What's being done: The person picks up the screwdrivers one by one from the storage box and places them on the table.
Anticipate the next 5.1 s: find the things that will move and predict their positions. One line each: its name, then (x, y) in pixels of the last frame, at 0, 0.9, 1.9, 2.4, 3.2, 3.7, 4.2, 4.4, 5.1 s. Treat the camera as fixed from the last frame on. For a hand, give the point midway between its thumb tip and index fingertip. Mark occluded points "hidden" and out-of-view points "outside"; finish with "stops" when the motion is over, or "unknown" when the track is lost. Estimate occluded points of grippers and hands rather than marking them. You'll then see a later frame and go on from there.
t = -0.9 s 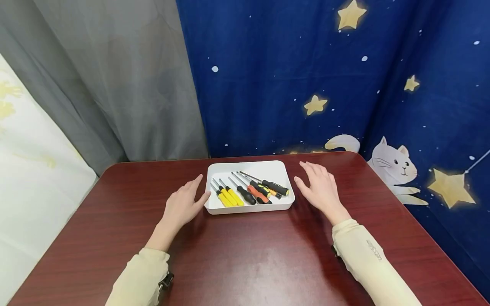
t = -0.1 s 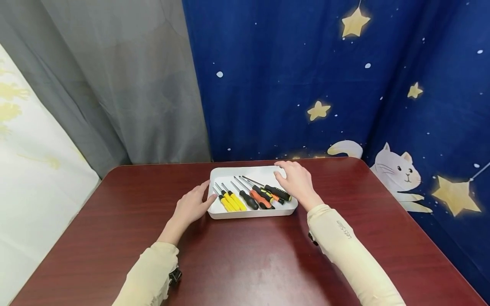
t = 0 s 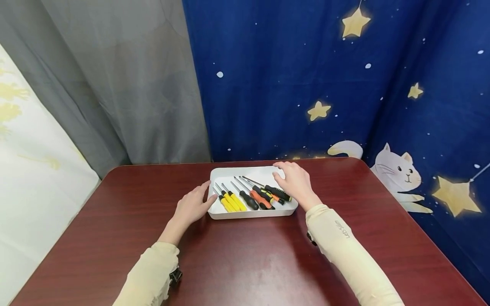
long screwdriver with black, yellow-dotted handle: (269, 188) (269, 188) (267, 188) (268, 188) (267, 187) (269, 186) (271, 182) (273, 181) (280, 176)
right hand: (269, 170) (263, 181) (264, 188) (265, 189) (265, 189) (266, 187) (267, 184) (268, 183) (276, 177)

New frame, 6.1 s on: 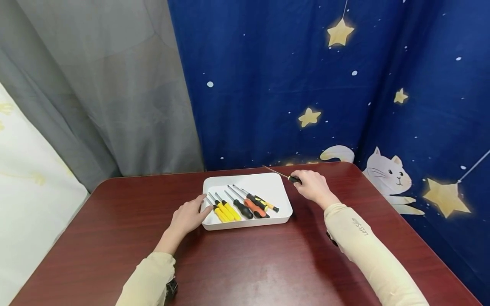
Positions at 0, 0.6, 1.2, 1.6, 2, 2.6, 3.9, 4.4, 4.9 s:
long screwdriver with black, yellow-dotted handle: (293, 179) (311, 180) (323, 184) (329, 187) (331, 191) (334, 195) stops
right hand: (289, 181) (304, 182) (316, 186) (323, 189) (326, 192) (331, 197) stops

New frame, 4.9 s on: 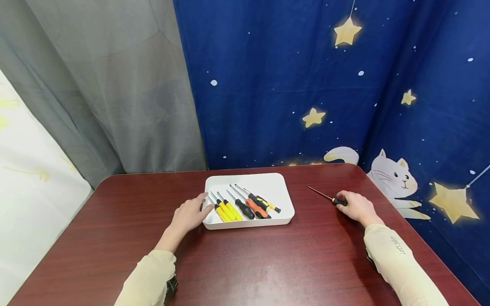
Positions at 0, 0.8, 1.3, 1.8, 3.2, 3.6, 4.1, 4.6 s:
right hand: (334, 201) (320, 186) (302, 180) (286, 181) (265, 200) stops

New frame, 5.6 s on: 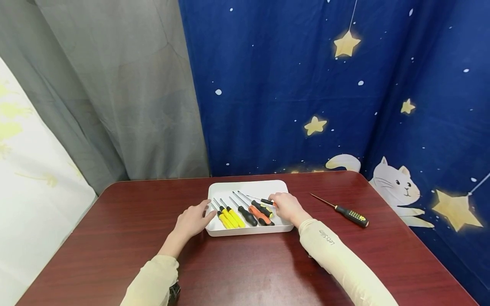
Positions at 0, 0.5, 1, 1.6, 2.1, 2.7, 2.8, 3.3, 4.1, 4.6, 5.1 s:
slim black and orange precision screwdriver: (270, 202) (273, 198) (283, 194) (292, 191) (301, 190) (312, 194) (314, 195) (321, 199) (325, 209) (323, 213) (323, 214)
right hand: (269, 205) (270, 200) (280, 195) (290, 193) (298, 193) (309, 195) (311, 196) (318, 200) (322, 210) (321, 214) (321, 216)

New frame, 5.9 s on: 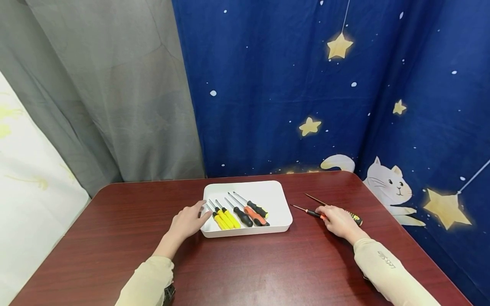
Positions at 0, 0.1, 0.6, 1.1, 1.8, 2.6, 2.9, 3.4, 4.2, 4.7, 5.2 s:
right hand: (316, 217) (316, 217) (316, 217) (314, 213) (303, 201) (287, 196) (282, 195) (269, 197) (252, 203) (249, 206) (248, 207)

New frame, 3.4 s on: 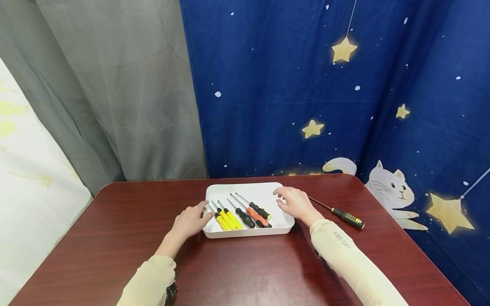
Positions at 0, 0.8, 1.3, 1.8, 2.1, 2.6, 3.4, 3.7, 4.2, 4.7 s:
screwdriver with black, yellow-striped handle: (253, 206) (253, 206) (253, 206) (254, 206) (253, 206) (254, 207) (254, 206) (257, 203) (266, 198) (276, 194)
right hand: (271, 199) (255, 205) (252, 207) (251, 208) (251, 208) (250, 209) (252, 208) (254, 206) (264, 201) (274, 198)

